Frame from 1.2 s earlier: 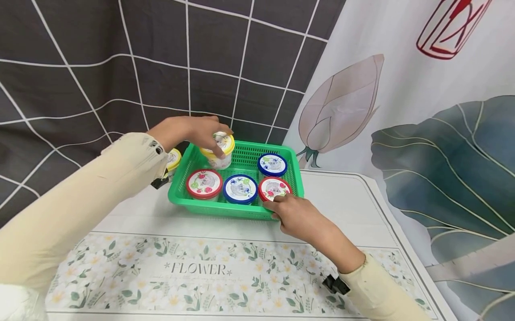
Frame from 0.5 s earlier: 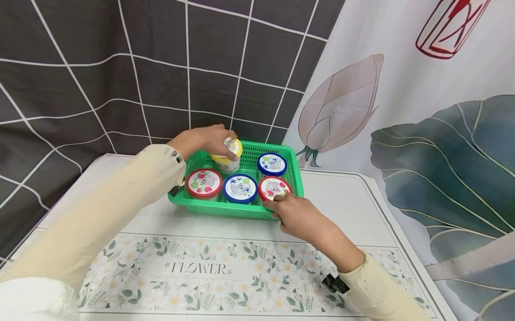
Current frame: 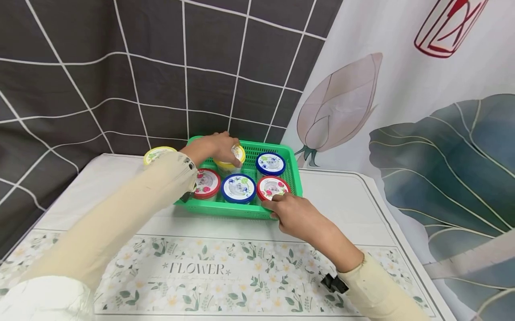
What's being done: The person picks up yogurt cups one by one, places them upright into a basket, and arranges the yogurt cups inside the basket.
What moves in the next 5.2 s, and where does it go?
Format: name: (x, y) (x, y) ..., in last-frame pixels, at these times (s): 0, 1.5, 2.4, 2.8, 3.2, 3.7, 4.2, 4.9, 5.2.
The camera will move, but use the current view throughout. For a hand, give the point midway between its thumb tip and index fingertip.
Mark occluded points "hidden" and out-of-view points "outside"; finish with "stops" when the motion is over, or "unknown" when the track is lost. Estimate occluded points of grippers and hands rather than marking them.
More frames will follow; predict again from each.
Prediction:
left hand: (241, 154) (251, 158) (227, 148) (207, 145) (187, 138) (172, 147) (175, 152) (173, 156) (171, 149)

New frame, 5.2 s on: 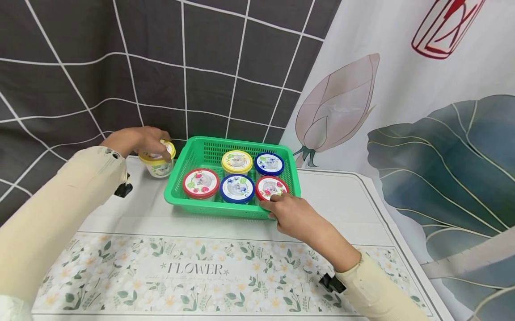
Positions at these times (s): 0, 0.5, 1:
yellow-lidded yogurt cup: (159, 160) (155, 144) hidden
left hand: (170, 150) (169, 134) unknown

